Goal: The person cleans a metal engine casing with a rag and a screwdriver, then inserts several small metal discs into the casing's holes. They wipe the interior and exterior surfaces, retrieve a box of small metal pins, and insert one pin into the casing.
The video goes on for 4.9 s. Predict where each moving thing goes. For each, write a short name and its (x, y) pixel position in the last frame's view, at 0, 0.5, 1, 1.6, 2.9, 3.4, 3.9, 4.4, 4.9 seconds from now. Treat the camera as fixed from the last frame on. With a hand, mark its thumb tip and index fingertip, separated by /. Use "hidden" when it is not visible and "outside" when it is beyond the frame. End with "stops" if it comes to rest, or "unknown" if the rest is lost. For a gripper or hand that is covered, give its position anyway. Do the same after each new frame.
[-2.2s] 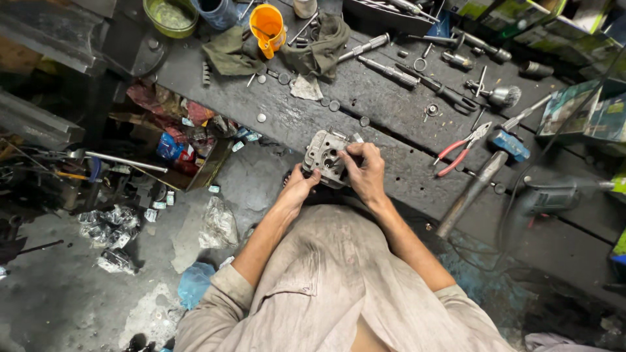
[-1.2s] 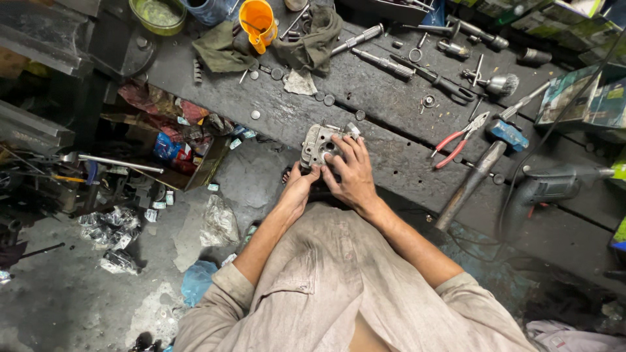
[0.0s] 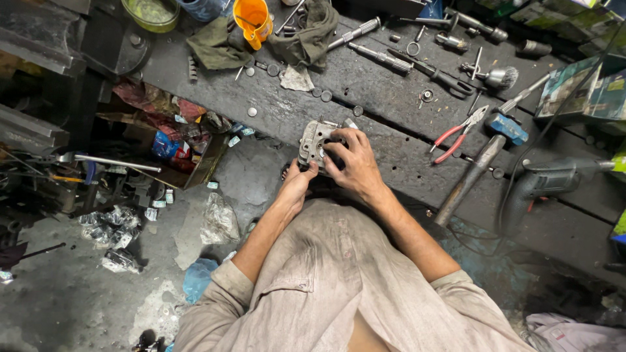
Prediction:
thin steel engine valve: (325, 152) (325, 153) (325, 152) (326, 152) (326, 151) (351, 143) (376, 136) (398, 119) (342, 117)
olive green rag: (217, 46) (217, 46) (217, 46) (217, 46) (217, 46) (217, 46) (217, 46) (263, 35) (329, 129)
left hand: (320, 157)/(315, 152) (321, 157)/(316, 150) (321, 157)/(317, 151) (322, 157)/(318, 150) (323, 157)/(323, 149) (323, 154)/(322, 146) (264, 88)/(228, 81) (256, 46)/(264, 47) (324, 141)/(310, 129)
right hand: (326, 159)/(327, 146) (327, 160)/(328, 145) (328, 159)/(330, 147) (327, 158)/(330, 146) (328, 155)/(331, 144) (486, 69)/(466, 76) (373, 140)/(377, 137) (411, 132)/(402, 129) (352, 144)/(351, 138)

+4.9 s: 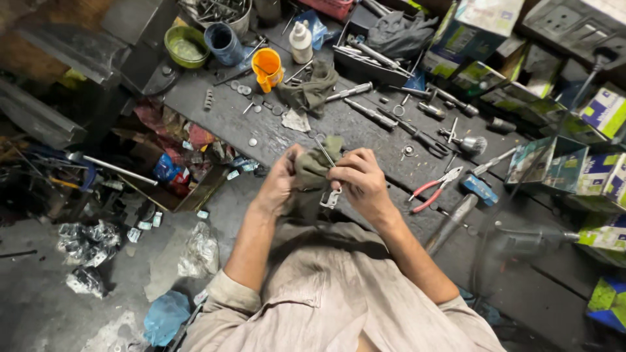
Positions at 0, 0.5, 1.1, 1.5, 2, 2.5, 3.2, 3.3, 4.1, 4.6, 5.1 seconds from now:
grey metal engine casing: (329, 198) (329, 198) (329, 198) (329, 198) (329, 198) (313, 184) (312, 182) stops
thin steel engine valve: (326, 154) (323, 154) (321, 153) (345, 166) (323, 185) (315, 181) (308, 187) stops
olive green rag: (315, 166) (300, 138) (284, 111) (249, 94) (221, 84) stops
left hand: (309, 175)/(298, 163) (307, 143)/(285, 132) (277, 105)/(275, 98) (237, 96)/(224, 71) (283, 190)/(275, 190) (298, 186)/(299, 189) stops
right hand: (332, 179)/(331, 173) (309, 150)/(306, 157) (350, 156)/(340, 166) (342, 170)/(342, 165) (327, 175)/(336, 172) (311, 184)/(320, 183) (310, 196)/(310, 190) (310, 196)/(309, 189) (312, 197)/(317, 187) stops

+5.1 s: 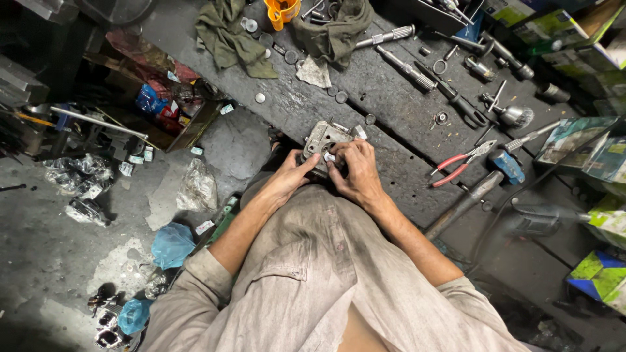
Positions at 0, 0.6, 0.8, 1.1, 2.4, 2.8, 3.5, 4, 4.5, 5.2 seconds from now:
thin steel engine valve: (330, 156) (330, 157) (329, 157) (329, 157) (328, 154) (315, 103) outside hidden hidden hidden
olive green rag: (231, 40) (231, 40) (231, 40) (231, 40) (231, 40) (231, 40) (231, 40) (231, 40) (231, 40) (350, 101)
left hand: (316, 153)/(313, 152) (317, 153)/(314, 153) (317, 154)/(313, 152) (317, 154)/(313, 153) (317, 152)/(316, 150) (316, 154)/(304, 144) (281, 1)/outside (205, 33)/(191, 17) (226, 32)/(215, 23) (359, 117)/(368, 56)
right hand: (330, 165)/(339, 158) (332, 165)/(340, 157) (331, 164)/(339, 157) (332, 165)/(338, 157) (324, 159)/(327, 144) (483, 96)/(481, 86) (357, 132)/(386, 97) (355, 142)/(369, 116) (325, 128)/(337, 97) (364, 92)/(349, 58)

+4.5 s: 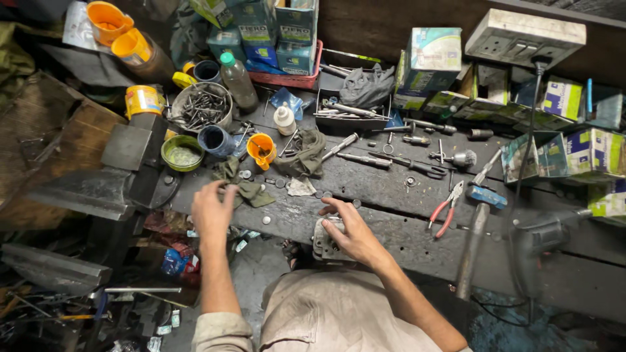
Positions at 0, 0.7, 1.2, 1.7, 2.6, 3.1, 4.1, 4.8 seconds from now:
olive green rag: (243, 186) (329, 197) (366, 189) (318, 184) (405, 196) (399, 194) (264, 175) (238, 175)
left hand: (233, 187)/(224, 185) (344, 206)/(331, 166) (344, 202)/(349, 187) (296, 174)/(314, 178) (387, 257)/(404, 246) (398, 245)/(400, 188) (226, 183)/(236, 170) outside
right hand: (324, 224)/(324, 199) (339, 188)/(320, 171) (379, 180)/(370, 154) (340, 229)/(318, 194) (396, 177)/(399, 175) (415, 178)/(399, 152) (317, 182)/(297, 181) (368, 220)/(360, 204)

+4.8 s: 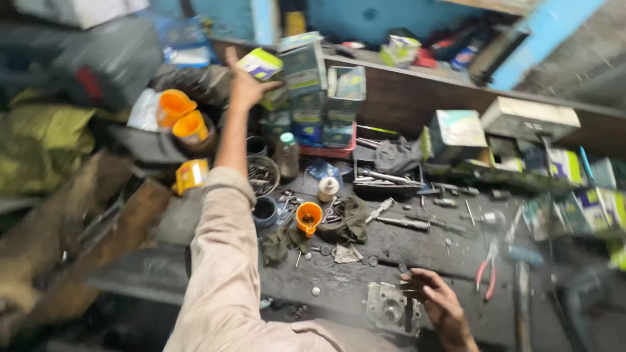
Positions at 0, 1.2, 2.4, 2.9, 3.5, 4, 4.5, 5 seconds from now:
cardboard valve guide box: (261, 70) (417, 250) (432, 256) (439, 254) (439, 252) (434, 241) (439, 239) (436, 248)
left hand: (289, 77)/(224, 29) (411, 281)/(405, 218) (428, 279)/(431, 220) (445, 279)/(436, 218) (446, 281)/(425, 226) (430, 236)/(417, 222) (451, 252)/(446, 246) (440, 277)/(432, 231)
right hand: (430, 288)/(415, 271) (435, 277)/(454, 232) (444, 243)/(441, 216) (437, 231)/(437, 209) (453, 239)/(459, 222) (448, 240)/(455, 206) (480, 239)/(480, 230) (474, 243)/(469, 237)

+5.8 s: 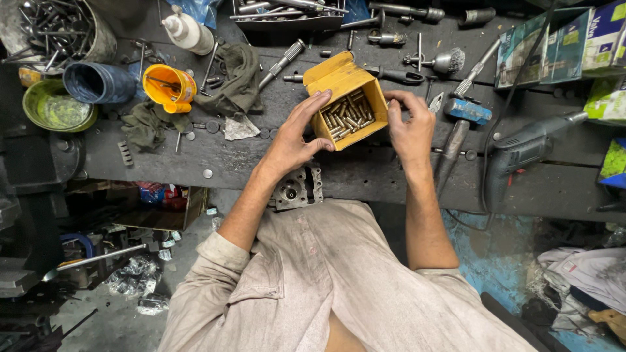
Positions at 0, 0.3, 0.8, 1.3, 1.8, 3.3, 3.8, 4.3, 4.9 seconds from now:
thin steel engine valve: hidden hidden hidden hidden hidden (270, 141) (301, 139) (306, 145) (294, 156)
cardboard valve guide box: (347, 110) (345, 111) (350, 100) (350, 91) stops
small metal valve guide pin: hidden hidden hidden hidden (361, 104) (333, 121) (323, 133) (325, 139) (311, 150)
left hand: (335, 153)/(328, 95) (336, 152)/(326, 94) (335, 143)/(330, 97) (261, 99)/(254, 88) (161, 84)/(153, 78) (282, 139)/(280, 137) (295, 149)/(294, 137) (297, 153)/(296, 141) (286, 151)/(285, 118)
right hand: (394, 102)/(390, 92) (347, 130)/(337, 117) (346, 116)/(341, 103) (343, 118)/(345, 106) (365, 114)/(369, 101) (338, 126)/(336, 111) (326, 140)/(324, 126) (327, 145)/(324, 130) (311, 155)/(308, 142)

